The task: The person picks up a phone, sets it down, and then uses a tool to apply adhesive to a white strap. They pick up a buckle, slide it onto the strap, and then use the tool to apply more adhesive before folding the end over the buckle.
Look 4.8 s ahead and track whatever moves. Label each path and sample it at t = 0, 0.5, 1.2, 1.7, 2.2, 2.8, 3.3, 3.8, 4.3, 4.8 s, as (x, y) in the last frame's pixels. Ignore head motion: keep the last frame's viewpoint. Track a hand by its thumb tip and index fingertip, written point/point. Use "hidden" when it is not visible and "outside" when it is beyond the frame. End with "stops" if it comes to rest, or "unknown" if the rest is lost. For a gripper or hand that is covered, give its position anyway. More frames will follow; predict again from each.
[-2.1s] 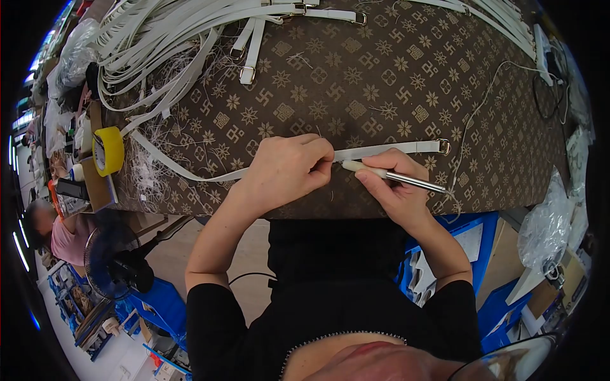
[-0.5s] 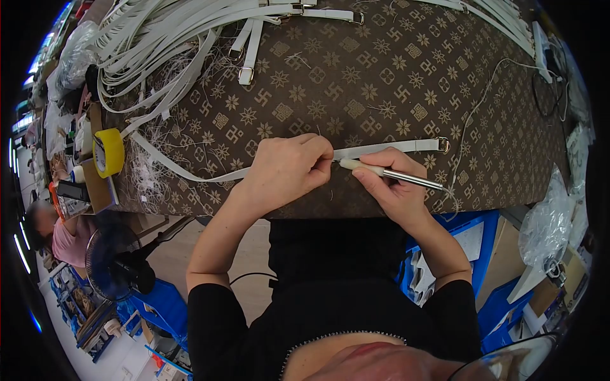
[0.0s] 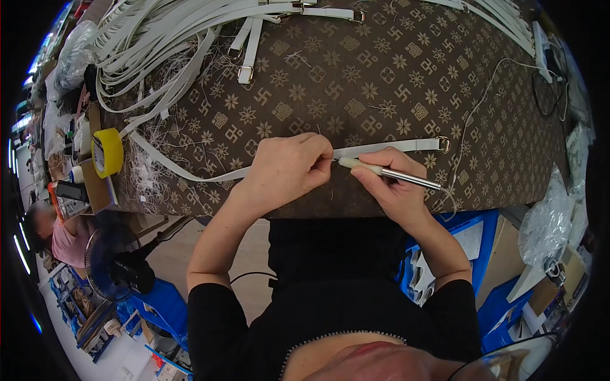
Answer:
white strap with metal buckles: (346, 152) (346, 152) (346, 152) (330, 158) (354, 157) (355, 156) (360, 156) (355, 156) (364, 155) (362, 156)
corded metal pen tool with cream grip: (389, 173) (388, 173) (388, 173) (410, 163) (416, 147) stops
left hand: (323, 163)/(322, 158) (323, 162)/(321, 159) (322, 162)/(321, 158) (314, 157)/(309, 139) (335, 177)/(338, 161) (341, 164)/(334, 167) (351, 169)/(341, 165) (339, 164)/(335, 169) (344, 167)/(348, 164) (340, 167)/(344, 162)
right hand: (354, 172)/(360, 160) (354, 173)/(360, 160) (353, 174)/(361, 160) (379, 162)/(384, 154) (391, 144)/(391, 136) stops

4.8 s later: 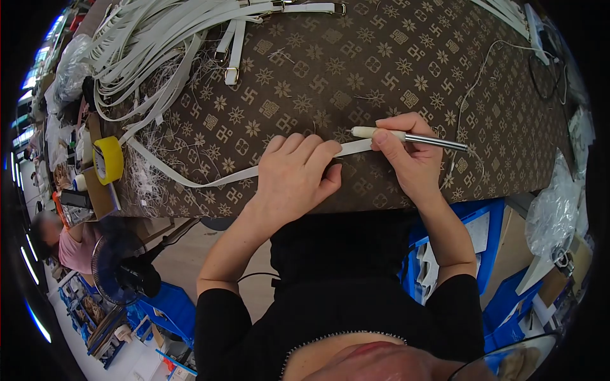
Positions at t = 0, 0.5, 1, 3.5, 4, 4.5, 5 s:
white strap with metal buckles: (350, 148) (348, 147) (337, 148) (335, 149) (335, 149) (330, 151) (325, 154)
corded metal pen tool with cream grip: (407, 137) (409, 137) (399, 155) (386, 163) (387, 162) (390, 159) (406, 154)
left hand: (329, 160)/(332, 155) (330, 161)/(336, 156) (317, 160)/(323, 151) (319, 159)/(320, 152) unknown
right hand: (376, 134)/(377, 127) (379, 136)/(379, 127) (367, 155)/(370, 146) (353, 164)/(358, 153) (354, 163)/(357, 152) (356, 161)/(360, 150) (376, 154)/(379, 142)

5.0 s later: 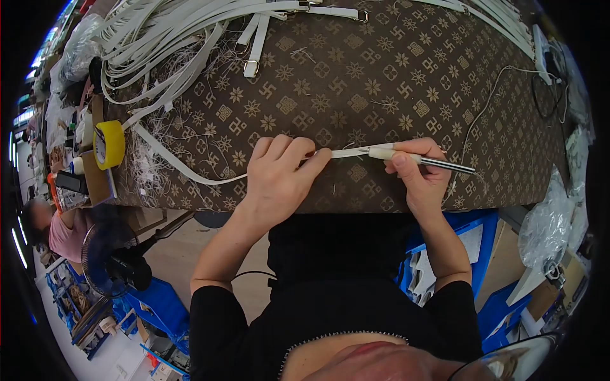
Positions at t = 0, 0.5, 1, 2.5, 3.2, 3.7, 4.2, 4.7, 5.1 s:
corded metal pen tool with cream grip: (418, 159) (418, 155) (409, 165) hidden (399, 169) stops
left hand: (318, 167)/(325, 154) (346, 172)/(345, 151) (333, 163)/(334, 160) (331, 163)/(334, 158) unknown

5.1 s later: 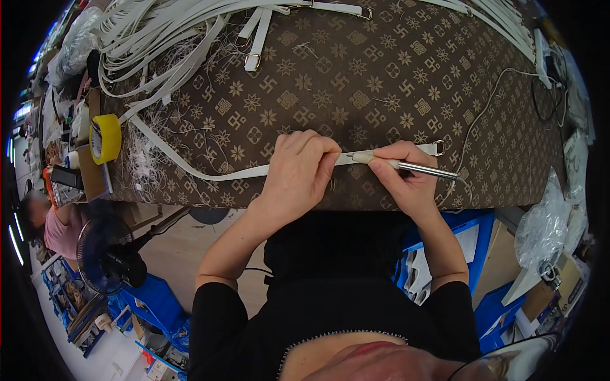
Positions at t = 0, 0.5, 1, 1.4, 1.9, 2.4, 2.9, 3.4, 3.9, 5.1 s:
white strap with metal buckles: (344, 159) (333, 160) (330, 161) (327, 160) (326, 161) (326, 161) (326, 161) (325, 162) (302, 164) (307, 179)
corded metal pen tool with cream grip: (402, 166) (406, 163) (393, 168) (387, 166) (386, 166) (385, 167) (384, 167) (385, 167) (394, 160) (422, 157)
left hand: (329, 154)/(329, 150) (333, 185)/(317, 174) (317, 170)/(315, 169) unknown
right hand: (371, 163)/(375, 156) (377, 162)/(380, 152) (361, 166)/(365, 156) (353, 166)/(357, 158) (352, 166)/(357, 158) unknown

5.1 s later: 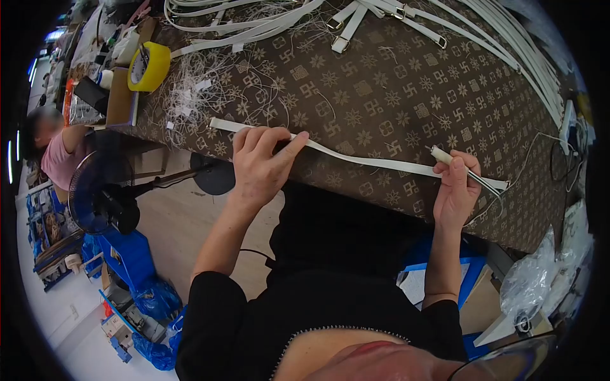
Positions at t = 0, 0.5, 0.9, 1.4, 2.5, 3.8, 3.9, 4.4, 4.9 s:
white strap with metal buckles: (367, 162) (399, 161) (399, 162) (384, 152) (377, 159) (385, 158) (380, 160) (389, 167) (387, 172)
corded metal pen tool with cream grip: (465, 171) (448, 172) (450, 169) (411, 169) (416, 167) (428, 164) (423, 161) (426, 149) (423, 151)
left hand: (286, 150)/(304, 137) (359, 179)/(370, 167) (310, 144)/(316, 126) (316, 120)/(328, 125) (333, 128)/(348, 129) (342, 160)/(348, 151) (344, 166)/(350, 159) (344, 174)/(352, 168) (345, 176)/(353, 173)
right hand: (457, 159)/(453, 153) (441, 163)/(434, 155) (446, 160)/(437, 142) (378, 163)/(381, 146) (383, 161)/(388, 134) (397, 168)/(403, 137) (389, 166)/(394, 134) (395, 151)/(394, 126) (397, 152)/(395, 131)

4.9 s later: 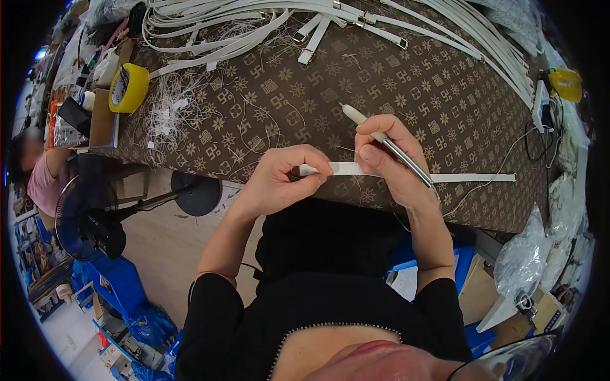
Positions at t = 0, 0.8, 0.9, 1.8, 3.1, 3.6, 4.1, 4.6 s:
white strap with metal buckles: (356, 169) (392, 157) (390, 159) (403, 144) (418, 152) (382, 158) (376, 140) (365, 137)
corded metal pen tool with cream grip: (388, 144) (441, 132) (438, 140) (366, 191) (381, 189) (429, 163) (414, 127) (394, 155)
left hand: (318, 178)/(325, 173) (324, 178)/(338, 180) (323, 178)/(336, 182) (332, 188)/(344, 183) (335, 187)/(351, 181) (314, 164)/(327, 157) (332, 153)/(335, 143) (319, 146)/(320, 143)
right hand: (363, 148)/(360, 129) (421, 121)/(422, 101) (423, 136)/(421, 112) (353, 182)/(342, 175) (357, 180)/(358, 180) (412, 152)/(412, 131) (407, 118)/(389, 112) (360, 154)/(366, 145)

